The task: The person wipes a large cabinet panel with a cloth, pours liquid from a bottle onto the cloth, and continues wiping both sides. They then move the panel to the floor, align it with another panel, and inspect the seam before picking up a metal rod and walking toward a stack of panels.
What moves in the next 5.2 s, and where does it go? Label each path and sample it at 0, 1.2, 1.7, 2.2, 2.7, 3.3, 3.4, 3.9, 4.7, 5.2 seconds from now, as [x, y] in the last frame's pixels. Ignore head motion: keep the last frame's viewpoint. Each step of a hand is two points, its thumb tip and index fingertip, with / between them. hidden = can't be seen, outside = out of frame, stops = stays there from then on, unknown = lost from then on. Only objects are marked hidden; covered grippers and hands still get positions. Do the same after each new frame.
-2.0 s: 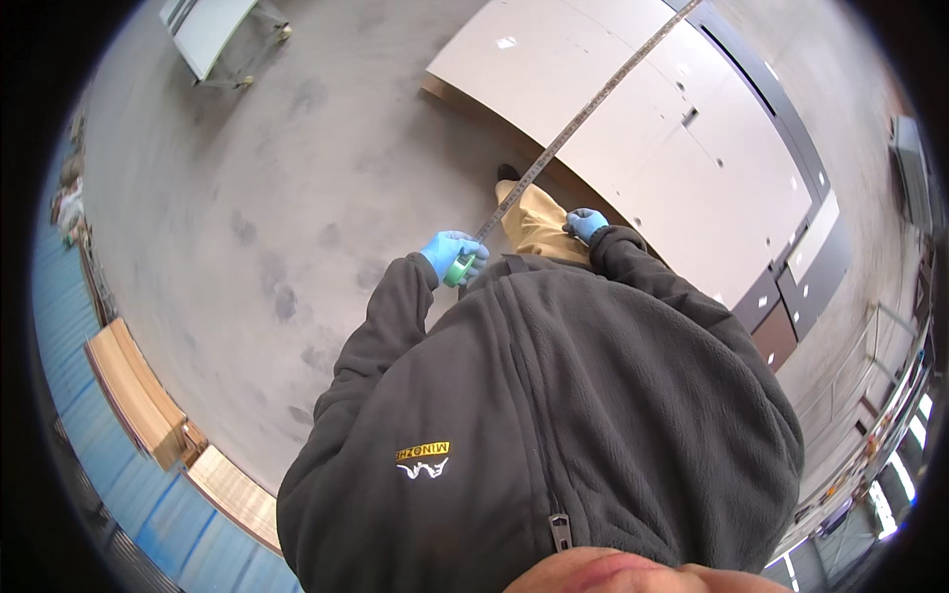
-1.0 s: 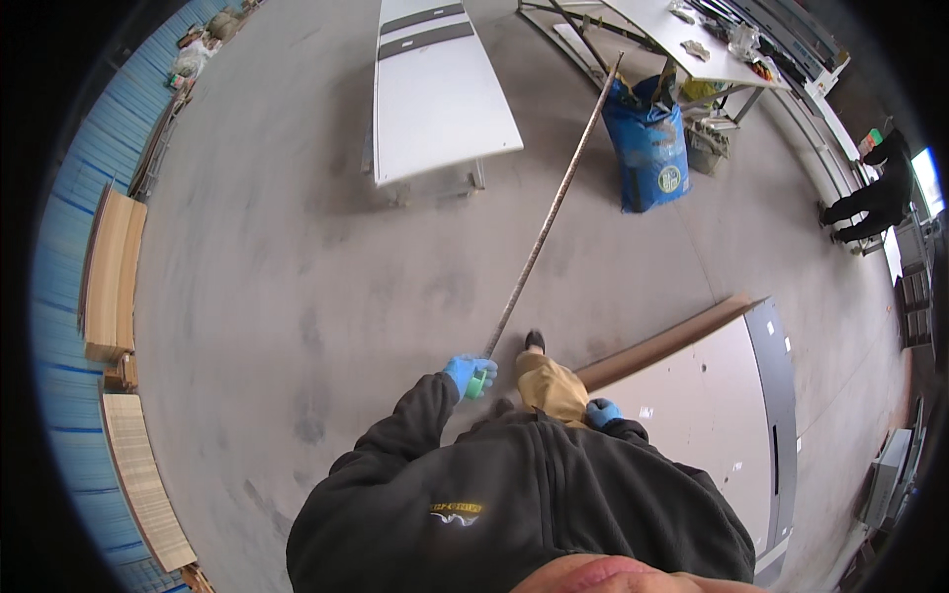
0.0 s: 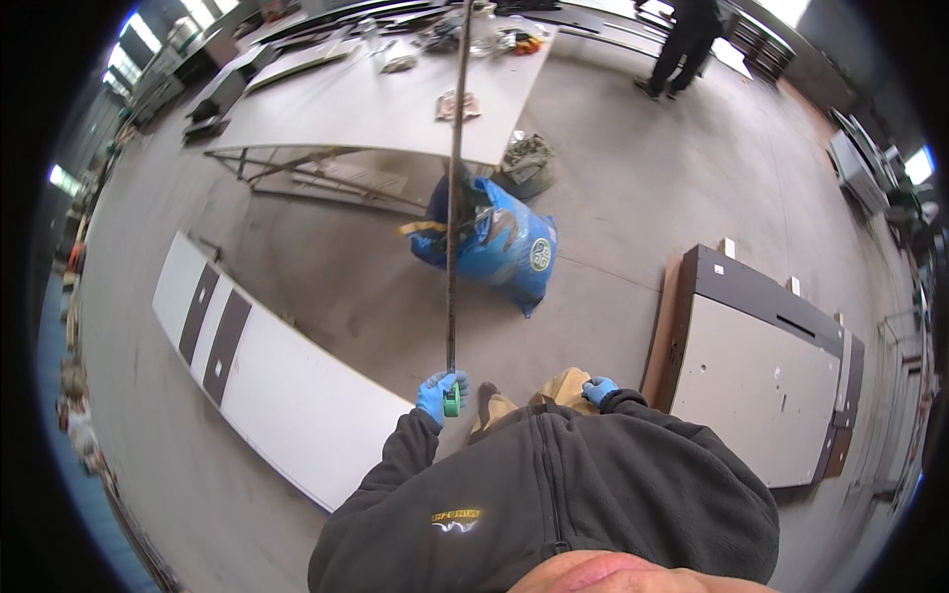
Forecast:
green tape measure with extended blade: [451, 400] [677, 169] [729, 126] [747, 110] [746, 97] [752, 93] [751, 94] [749, 99] [748, 98] [750, 89]
left hand: [455, 375]/[463, 376] [683, 162]/[686, 169] [733, 122]/[736, 128] [748, 107]/[752, 109] [746, 93]/[748, 97] [750, 88]/[750, 93] [749, 89]/[749, 94] [746, 95]/[747, 99] [745, 95]/[746, 99] [746, 85]/[747, 88]
right hand: [582, 384]/[583, 388] [690, 253]/[687, 260] [727, 220]/[723, 228] [768, 176]/[765, 181] [776, 130]/[775, 136] [786, 128]/[786, 134] [785, 126]/[785, 132] [783, 122]/[784, 128] stops

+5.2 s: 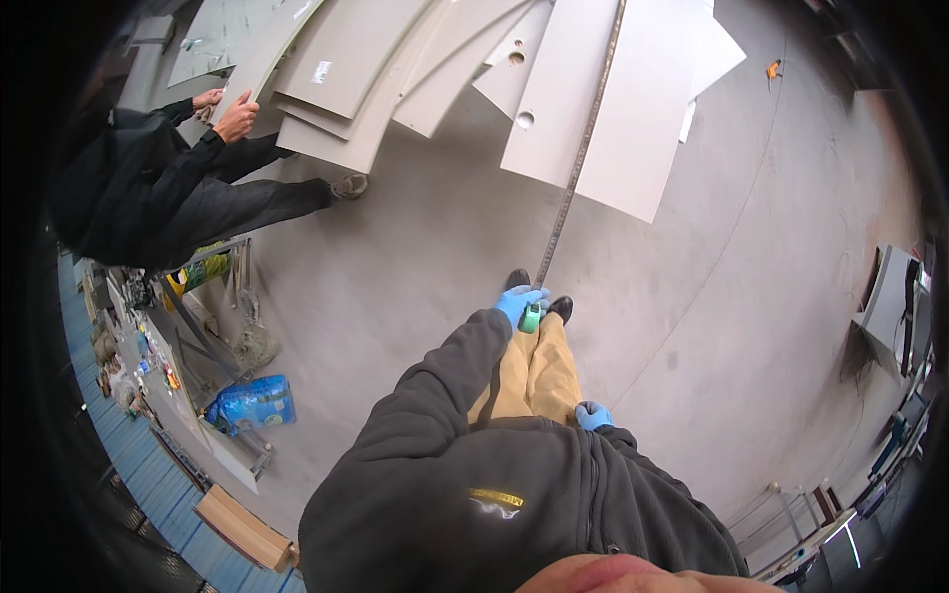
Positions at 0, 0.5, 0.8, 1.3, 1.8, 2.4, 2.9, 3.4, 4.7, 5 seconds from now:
green tape measure with extended blade: [529, 317] [544, 292] [576, 315] [601, 276] [633, 251] [614, 256] [593, 236] [585, 250] [559, 218] [567, 206]
beige cabinet door panel with label and hinge holes: [605, 101] [605, 101] [605, 101] [605, 101] [605, 101] [605, 101] [598, 63] [606, 65] [657, 87] [644, 90]
left hand: [539, 291]/[544, 291] [558, 268]/[565, 262] [590, 296]/[595, 292] [620, 256]/[624, 250] [642, 243]/[640, 245] [598, 228]/[596, 231] [569, 211]/[570, 220] [562, 221]/[563, 232] [548, 186]/[548, 196] [551, 177]/[550, 188]
right hand: [578, 405]/[579, 407] [609, 315]/[605, 312] [727, 158]/[705, 145] [621, 215]/[608, 212] [684, 75]/[656, 82] [658, 52]/[648, 46] outside outside [725, 46]/[731, 55] [719, 41]/[727, 52]

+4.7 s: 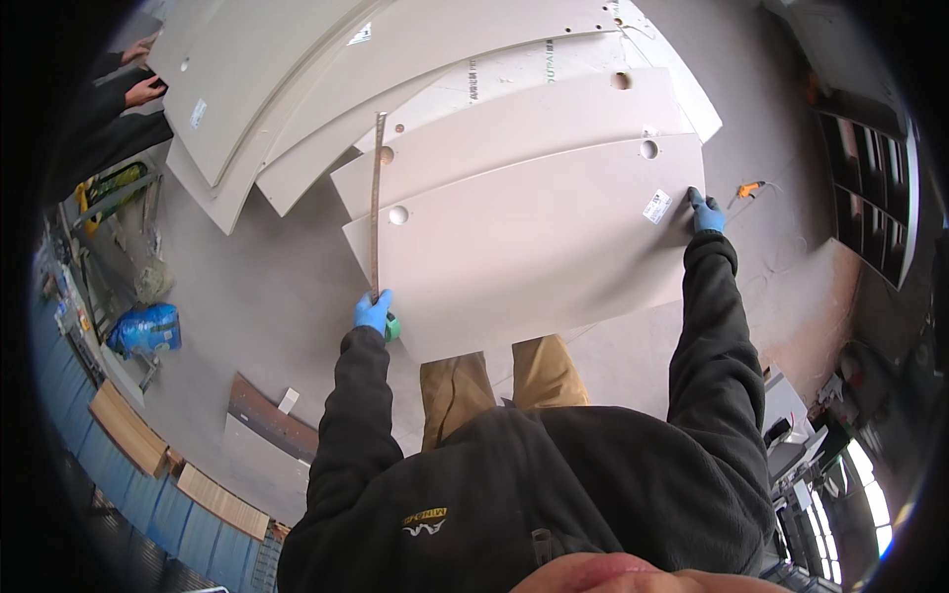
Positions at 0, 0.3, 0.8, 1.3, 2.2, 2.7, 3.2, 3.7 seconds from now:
green tape measure with extended blade: [389, 325] [399, 315] [402, 307] [371, 329] [365, 295] [316, 396] [224, 436] [210, 475]
beige cabinet door panel with label and hinge holes: [537, 245] [526, 237] [531, 227] [536, 228] [524, 227] [471, 330] [241, 402] [150, 407]
beige cabinet door panel with brown hinge holes: [504, 130] [504, 130] [504, 130] [504, 130] [503, 121] [442, 188] [192, 253] [126, 349]
left hand: [388, 290]/[388, 295] [394, 282]/[392, 289] [394, 277]/[391, 286] [366, 299]/[368, 289] [385, 264]/[370, 270] [325, 367]/[320, 362] [211, 417]/[214, 409] [194, 459]/[201, 458]
right hand: [688, 186]/[692, 194] [688, 175]/[691, 184] [687, 160]/[699, 169] [713, 174]/[713, 176] [698, 170]/[697, 185] [695, 224]/[694, 239] [331, 228]/[384, 222] [92, 275]/[113, 252]

